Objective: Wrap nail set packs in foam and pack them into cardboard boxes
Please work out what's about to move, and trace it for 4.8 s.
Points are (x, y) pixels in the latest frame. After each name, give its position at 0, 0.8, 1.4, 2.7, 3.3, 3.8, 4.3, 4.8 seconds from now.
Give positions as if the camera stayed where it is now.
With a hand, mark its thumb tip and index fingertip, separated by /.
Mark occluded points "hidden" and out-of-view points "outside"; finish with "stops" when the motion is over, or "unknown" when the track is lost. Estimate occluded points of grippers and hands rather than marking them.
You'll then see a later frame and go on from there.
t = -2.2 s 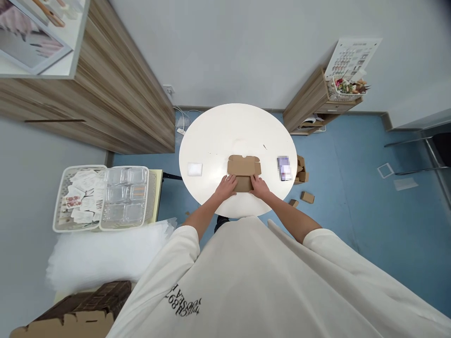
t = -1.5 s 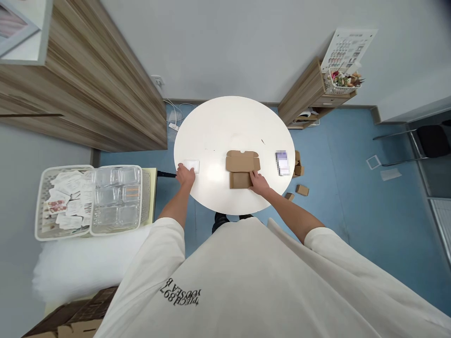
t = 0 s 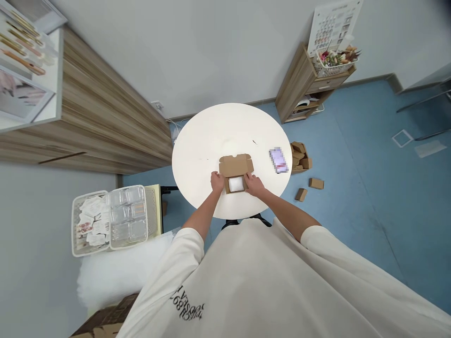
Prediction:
brown cardboard mailer box: (236, 175) (236, 173) (238, 175) (238, 186) (238, 186) (238, 182) (236, 176) (235, 171)
left hand: (221, 175)/(219, 172) (226, 171)/(223, 170) (227, 176)/(228, 169) (226, 186)/(223, 180) (227, 191)/(226, 184) (230, 195)/(228, 179) (226, 185)/(224, 174) (224, 178)/(224, 171)
right hand: (246, 190)/(243, 176) (246, 190)/(243, 175) (252, 180)/(255, 174) (250, 185)/(251, 180) (251, 188)/(251, 181) (250, 188)/(249, 180) (247, 184)/(246, 173) (247, 175)/(245, 166)

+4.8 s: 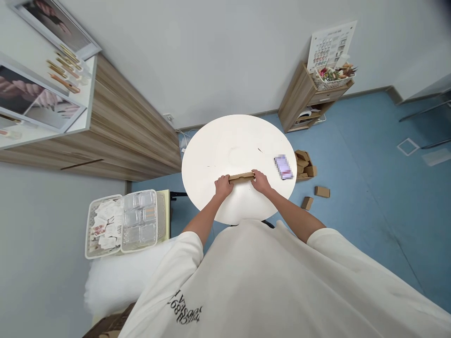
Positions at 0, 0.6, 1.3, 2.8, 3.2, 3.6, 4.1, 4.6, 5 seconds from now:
brown cardboard mailer box: (242, 177) (240, 175) (241, 175) (240, 176) (240, 185) (240, 185) (240, 191) (250, 185) (286, 169)
left hand: (232, 184)/(231, 178) (231, 179)/(228, 172) (227, 179)/(229, 179) (229, 188)/(229, 172) (231, 199)/(232, 188) (231, 203)/(233, 191) (233, 204)/(233, 196) (246, 198)/(244, 191) (280, 182)/(278, 175)
right hand: (253, 181)/(251, 172) (252, 176)/(250, 170) (253, 176)/(251, 175) (249, 184)/(250, 168) (251, 194)/(250, 184) (251, 197)/(250, 187) (250, 203)/(249, 195) (260, 194)/(259, 186) (296, 178)/(298, 166)

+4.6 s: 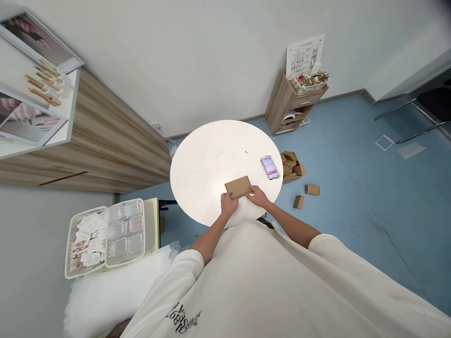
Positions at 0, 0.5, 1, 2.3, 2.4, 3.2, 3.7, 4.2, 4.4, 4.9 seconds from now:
brown cardboard mailer box: (238, 187) (271, 168) (312, 157) hidden hidden hidden hidden hidden hidden hidden
left hand: (235, 200)/(233, 193) (266, 181)/(264, 174) (300, 170)/(300, 161) (256, 190)/(255, 182) (248, 195)/(247, 187) (191, 231)/(189, 222) (157, 235)/(154, 227) (110, 230)/(106, 221) stops
right hand: (248, 195)/(248, 187) (280, 177)/(282, 165) (312, 172)/(315, 161) (272, 181)/(266, 176) (265, 184)/(259, 179) (205, 213)/(199, 210) (174, 218)/(167, 217) (129, 222)/(124, 220) (122, 223)/(117, 220) (116, 226)/(110, 225)

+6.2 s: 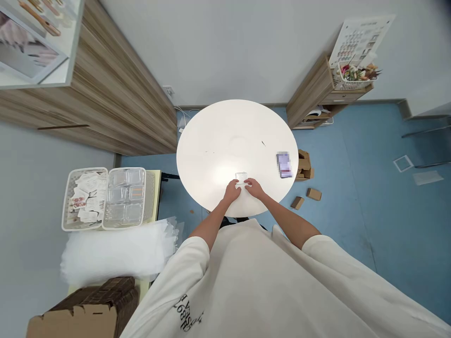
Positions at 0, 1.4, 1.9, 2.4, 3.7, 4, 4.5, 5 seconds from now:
left hand: (239, 189)/(240, 182) (236, 182)/(236, 178) (238, 180)/(238, 177) (237, 187)/(234, 180) (192, 198)/(191, 192) (144, 210)/(145, 203) (92, 211)/(91, 206) unknown
right hand: (247, 188)/(244, 183) (246, 182)/(244, 184) (248, 182)/(242, 183) (248, 181)/(243, 177) (212, 184)/(206, 181) (167, 197)/(161, 196) (125, 208)/(118, 208) (124, 203)/(118, 203)

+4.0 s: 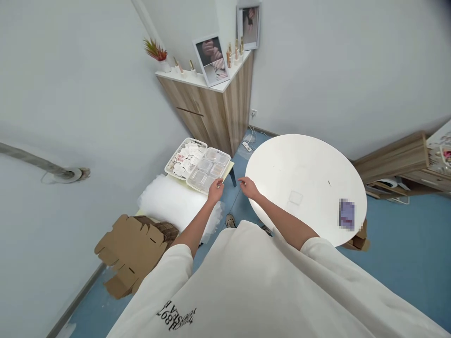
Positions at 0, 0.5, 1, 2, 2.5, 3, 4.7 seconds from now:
press-on nail set card: hidden hidden hidden (218, 158) (279, 182) (300, 201) (295, 206)
left hand: (223, 184)/(224, 180) (190, 167)/(190, 164) unknown
right hand: (242, 183)/(237, 181) (213, 176)/(208, 174) (213, 172)/(208, 171) (227, 167)/(226, 165) (285, 184)/(283, 184) (305, 204)/(305, 202) (308, 197)/(303, 196)

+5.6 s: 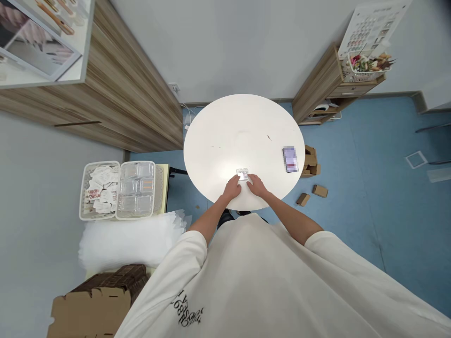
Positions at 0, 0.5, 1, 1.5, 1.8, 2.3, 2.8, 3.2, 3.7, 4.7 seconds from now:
small clear plastic case: (242, 175) (243, 175) (238, 173) (223, 169) (223, 169) (223, 169) (223, 169) (223, 169) (223, 169) hidden
press-on nail set card: (242, 175) (243, 175) (238, 173) (223, 169) (223, 169) (223, 169) (223, 169) (223, 169) (223, 169) hidden
white foam sheet: hidden hidden hidden hidden hidden hidden (122, 246) (122, 246) (122, 246) (190, 194)
left hand: (241, 186)/(242, 177) (241, 197)/(244, 182) (234, 194)/(238, 180) (220, 189)/(222, 176) (215, 197)/(214, 184) (184, 219)/(179, 208) (158, 251)/(153, 238) (157, 255)/(153, 242) (157, 258)/(153, 245) (203, 213)/(197, 199)
right hand: (248, 182)/(247, 174) (251, 193)/(247, 179) (247, 190)/(243, 177) (232, 186)/(226, 174) (231, 188)/(226, 175) (202, 211)/(196, 203) (164, 240)/(159, 235) (155, 243)/(153, 235) (145, 240)/(145, 230) (217, 186)/(222, 173)

